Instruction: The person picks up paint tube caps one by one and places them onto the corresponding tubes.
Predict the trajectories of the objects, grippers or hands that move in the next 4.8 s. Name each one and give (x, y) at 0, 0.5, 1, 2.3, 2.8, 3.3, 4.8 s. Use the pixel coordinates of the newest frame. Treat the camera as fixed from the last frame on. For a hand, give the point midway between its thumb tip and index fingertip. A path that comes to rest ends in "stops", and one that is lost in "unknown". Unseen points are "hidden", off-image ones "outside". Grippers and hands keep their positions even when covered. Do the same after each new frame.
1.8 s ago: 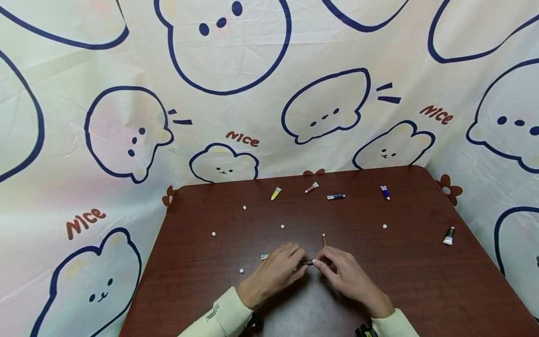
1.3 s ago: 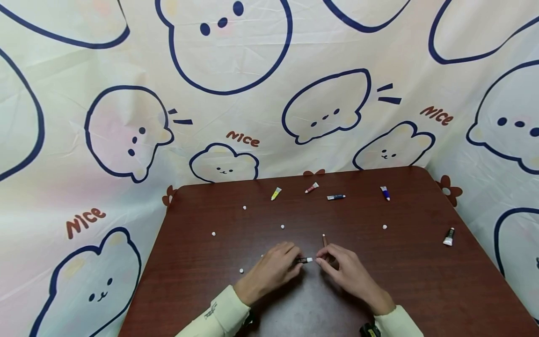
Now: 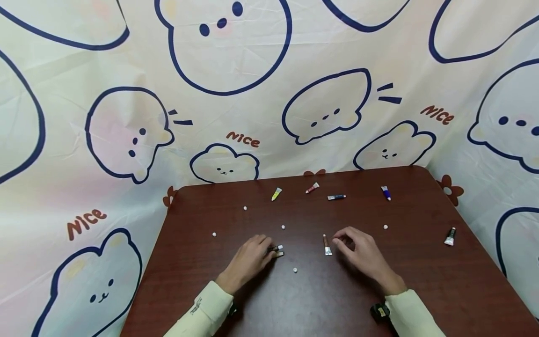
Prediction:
dark brown paint tube: (275, 249) (264, 245) (256, 244) (249, 242) stops
small white cap: (280, 247) (269, 243) (263, 242) (255, 238) stops
left hand: (268, 250) (257, 247) (251, 246) (244, 244) (241, 249) (239, 259) (240, 270)
right hand: (329, 241) (340, 233) (352, 230) (390, 229) (397, 228) (405, 229) (453, 237)

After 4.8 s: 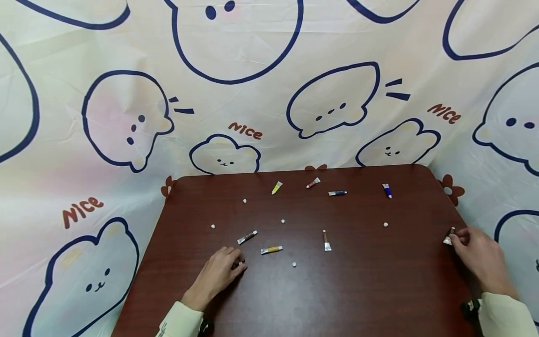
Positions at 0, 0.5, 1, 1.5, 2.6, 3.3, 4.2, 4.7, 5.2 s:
black paint tube: (450, 237) (450, 237) (450, 231) (446, 226) (410, 225) (393, 227) (371, 230) (360, 234) (352, 239)
small white cap: (241, 264) (241, 264) (241, 264) (244, 260) (251, 256) (257, 251) (268, 244) (273, 242) (280, 243)
left hand: (239, 264) (238, 265) (236, 265) (237, 261) (243, 255) (251, 253) (263, 247) (269, 245) (276, 244)
right hand: (453, 237) (450, 237) (448, 237) (442, 232) (404, 230) (387, 232) (365, 233) (354, 236) (344, 240)

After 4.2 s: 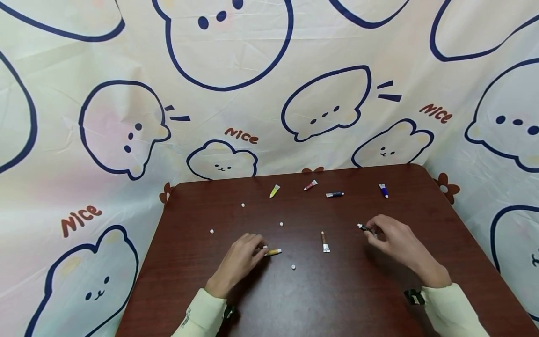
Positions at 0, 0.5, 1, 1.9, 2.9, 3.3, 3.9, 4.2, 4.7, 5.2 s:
black paint tube: (366, 229) (356, 233) (347, 238) (325, 249) (314, 254) stops
small white cap: (266, 247) (271, 245) (279, 245) (295, 249) (304, 253) stops
left hand: (261, 250) (267, 247) (274, 246) (290, 251) (300, 254) stops
right hand: (362, 233) (351, 237) (341, 241) (321, 253) (311, 257) stops

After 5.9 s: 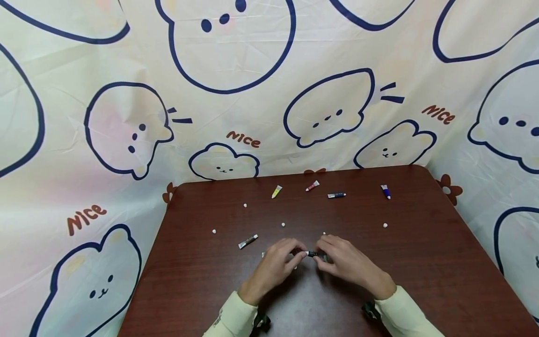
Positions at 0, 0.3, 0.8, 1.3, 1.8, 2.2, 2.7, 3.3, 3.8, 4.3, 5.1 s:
black paint tube: (314, 254) (315, 255) (314, 256) (315, 257) (321, 252) (336, 248) (359, 248) (370, 249) (378, 251) stops
small white cap: (306, 253) (306, 254) (306, 255) (307, 257) (313, 251) (328, 247) (348, 245) (360, 247) (367, 248) stops
left hand: (301, 254) (302, 255) (301, 256) (300, 259) (299, 255) (288, 252) (268, 244) (246, 238) (224, 231) (214, 230) (210, 231)
right hand: (310, 257) (311, 257) (309, 259) (309, 260) (316, 255) (330, 252) (350, 249) (362, 251) (368, 252) (368, 252) (376, 233)

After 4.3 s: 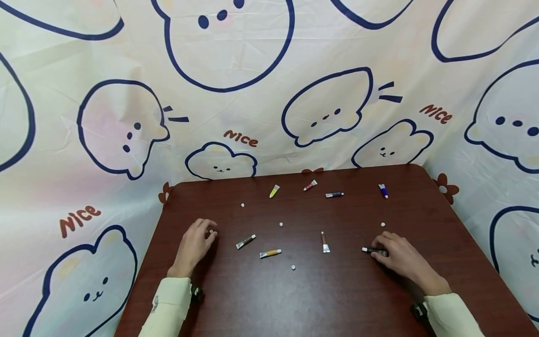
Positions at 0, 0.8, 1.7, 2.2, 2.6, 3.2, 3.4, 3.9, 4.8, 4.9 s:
small white cap: (211, 231) (211, 231) (211, 231) (211, 232) (211, 232) (212, 233) (212, 233) (216, 233) (225, 233) (226, 233)
left hand: (211, 230) (207, 231) (208, 232) (208, 233) (208, 233) (208, 233) (208, 233) (211, 234) (221, 234) (222, 234)
right hand: (366, 252) (374, 232) (378, 215) (379, 208) (381, 202) (387, 194) (385, 192) (380, 190) stops

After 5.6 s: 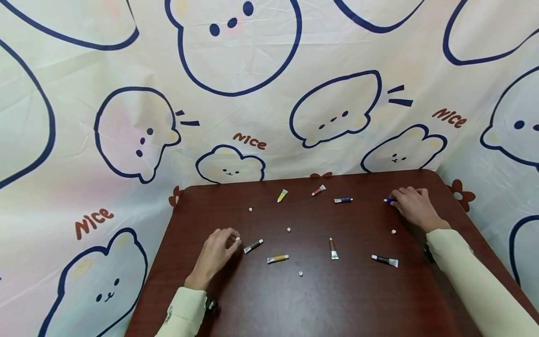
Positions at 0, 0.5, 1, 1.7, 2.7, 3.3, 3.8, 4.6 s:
blue-violet paint tube: (391, 199) (387, 204) (380, 207) (371, 213) (352, 218) (344, 222) (336, 226) (323, 233)
small white cap: (238, 238) (242, 237) (246, 234) (251, 235) (268, 236) (282, 235) (292, 235) (300, 237)
left hand: (235, 241) (238, 238) (242, 235) (246, 239) (263, 239) (277, 237) (287, 238) (295, 239)
right hand: (386, 200) (382, 206) (375, 210) (366, 215) (347, 220) (338, 224) (331, 229) (319, 235)

